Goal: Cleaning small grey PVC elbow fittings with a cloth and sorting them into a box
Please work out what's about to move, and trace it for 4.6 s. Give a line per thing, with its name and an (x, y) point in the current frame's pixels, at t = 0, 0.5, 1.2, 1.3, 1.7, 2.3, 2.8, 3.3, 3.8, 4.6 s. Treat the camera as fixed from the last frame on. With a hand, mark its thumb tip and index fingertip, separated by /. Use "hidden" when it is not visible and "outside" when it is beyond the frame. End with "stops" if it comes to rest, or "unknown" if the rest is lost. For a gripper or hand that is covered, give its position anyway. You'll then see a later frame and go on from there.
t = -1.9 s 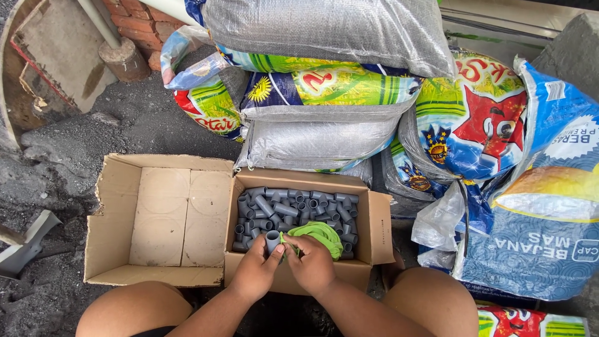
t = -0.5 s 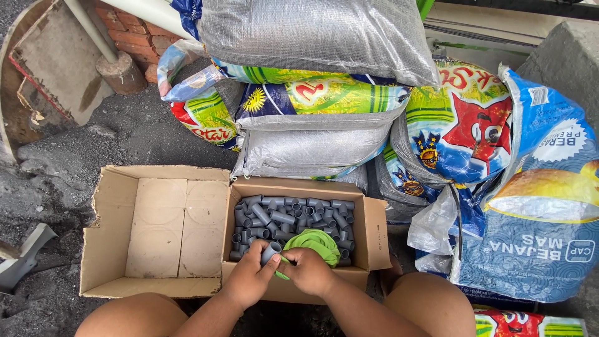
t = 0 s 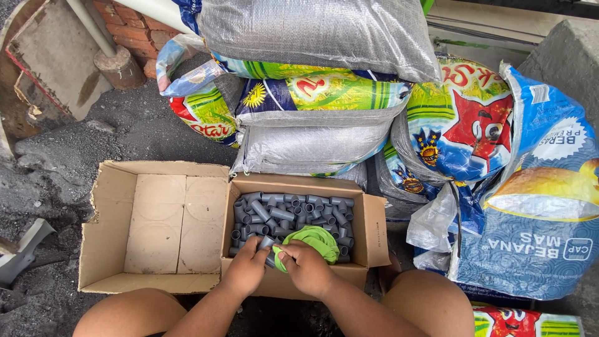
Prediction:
left hand: (266, 247)/(269, 250) (282, 257)/(277, 245) (280, 258)/(274, 247) (279, 256)/(269, 248) (274, 247)/(261, 251) (260, 233)/(271, 243) (272, 238)/(283, 255) (268, 237)/(275, 262) (267, 237)/(272, 260) (270, 239)/(276, 251)
right hand: (279, 252)/(277, 255) (280, 253)/(276, 244) (284, 248)/(278, 238) (281, 250)/(275, 242) (280, 253)/(275, 237) (284, 248)/(278, 235) (284, 248)/(281, 238) (282, 249)/(280, 237) (276, 256)/(273, 244) (282, 252)/(279, 234)

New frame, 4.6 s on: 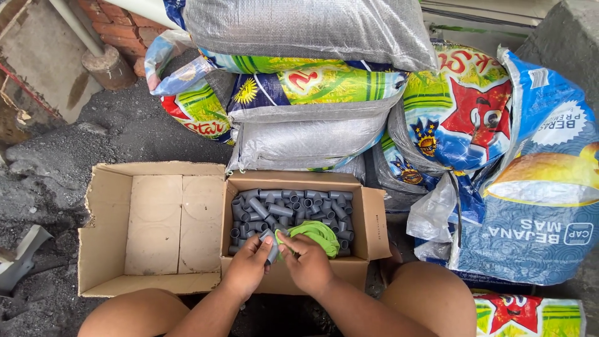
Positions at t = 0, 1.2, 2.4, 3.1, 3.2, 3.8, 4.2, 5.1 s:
right hand: (282, 250)/(278, 232) (277, 254)/(271, 246) (276, 259)/(271, 249) (285, 250)/(282, 237) (284, 252)/(280, 240) (276, 261)/(271, 253) (277, 259)/(274, 247) (273, 262)/(269, 251)

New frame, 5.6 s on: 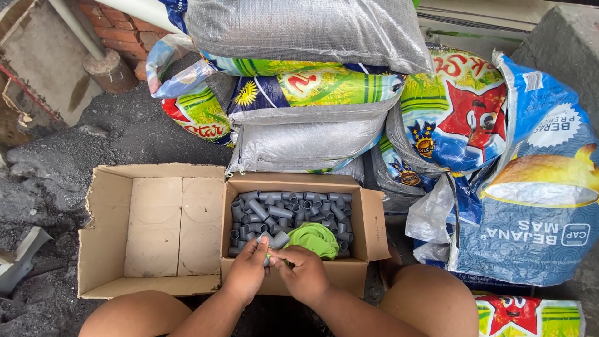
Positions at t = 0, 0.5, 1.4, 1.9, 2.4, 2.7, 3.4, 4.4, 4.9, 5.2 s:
grey PVC elbow fitting: (265, 246) (266, 247) (266, 245) (265, 246) (268, 245) (271, 249) (273, 252) (275, 256) (272, 252) (267, 250)
left hand: (265, 237)/(273, 253) (267, 237)/(274, 252) (271, 241)/(273, 250) (265, 238)/(270, 256) (265, 238)/(274, 252) (270, 241)/(278, 250) (282, 250)/(274, 257) stops
right hand: (273, 260)/(269, 252) (275, 257)/(271, 248) (279, 257)/(275, 242) (274, 264)/(269, 252) (275, 262)/(271, 250) (281, 253)/(278, 241) (285, 253)/(280, 241) (291, 243)/(289, 241) (283, 254)/(279, 243) (282, 253)/(278, 245)

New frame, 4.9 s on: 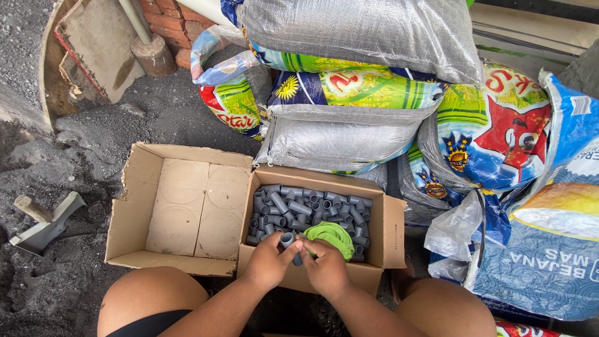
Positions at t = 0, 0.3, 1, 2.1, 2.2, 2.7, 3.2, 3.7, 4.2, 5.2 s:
grey PVC elbow fitting: (290, 244) (285, 241) (289, 236) (291, 240) (290, 239) (290, 238) (290, 240) (292, 242) (292, 241) (302, 233)
left hand: (300, 241)/(296, 245) (299, 241)/(292, 238) (296, 244)/(287, 225) (300, 247)/(294, 233) (300, 246)/(292, 231) (299, 246)/(292, 233) (298, 246)/(292, 235) (300, 250)/(297, 235) (299, 252)/(294, 238) (302, 229)/(300, 220)
right hand: (300, 248)/(297, 236) (299, 247)/(296, 238) (302, 246)/(300, 236) (305, 245)/(303, 230) (303, 248)/(301, 231) (304, 245)/(298, 232) (302, 247)/(300, 234) (306, 247)/(303, 237) (306, 248)/(302, 239) (315, 234)/(311, 222)

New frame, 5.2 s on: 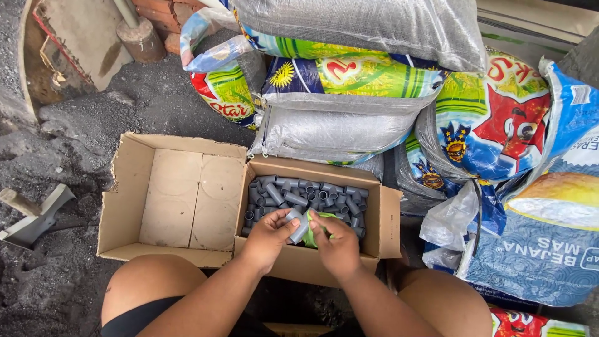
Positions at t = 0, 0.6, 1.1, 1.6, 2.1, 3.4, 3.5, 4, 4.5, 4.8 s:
grey PVC elbow fitting: (298, 225) (303, 217) (302, 218) (310, 229) (308, 231) (307, 222) (305, 219) (307, 217) (304, 221) (302, 221)
left hand: (297, 221)/(295, 212) (295, 217)/(297, 205) (306, 225)/(304, 202) (322, 247)/(308, 205) (317, 254)/(308, 207) (296, 222)/(304, 215) (298, 222)/(301, 209) (302, 224)/(301, 209) (302, 227)/(300, 213) (297, 224)/(297, 214)
right hand: (310, 226)/(307, 214) (302, 237)/(299, 225) (314, 228)/(312, 216) (322, 222)/(317, 214) (320, 227)/(316, 215) (308, 236)/(307, 222) (313, 231)/(313, 217) (309, 236)/(316, 216) (307, 236)/(306, 226) (301, 240)/(300, 231)

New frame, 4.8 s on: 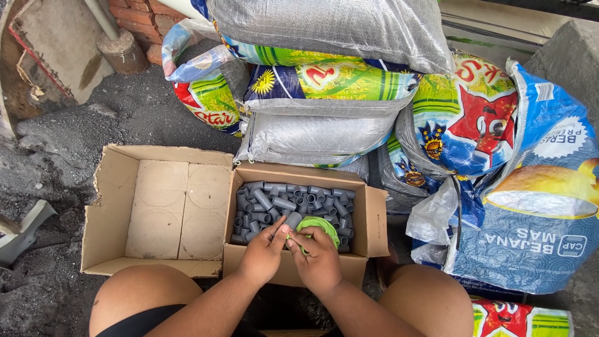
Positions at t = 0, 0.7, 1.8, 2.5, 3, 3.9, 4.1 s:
grey PVC elbow fitting: (291, 224) (286, 233) (286, 233) (282, 236) (281, 235) (280, 235) (278, 238)
left hand: (286, 226)/(286, 217) (295, 235)/(290, 217) (291, 236)/(289, 221) (290, 237)/(287, 223) stops
right hand: (290, 242)/(289, 233) (303, 232)/(300, 219) (292, 241)/(288, 228) (295, 238)/(291, 226) (291, 242)/(286, 228) (288, 242)/(282, 230) (294, 234)/(289, 224)

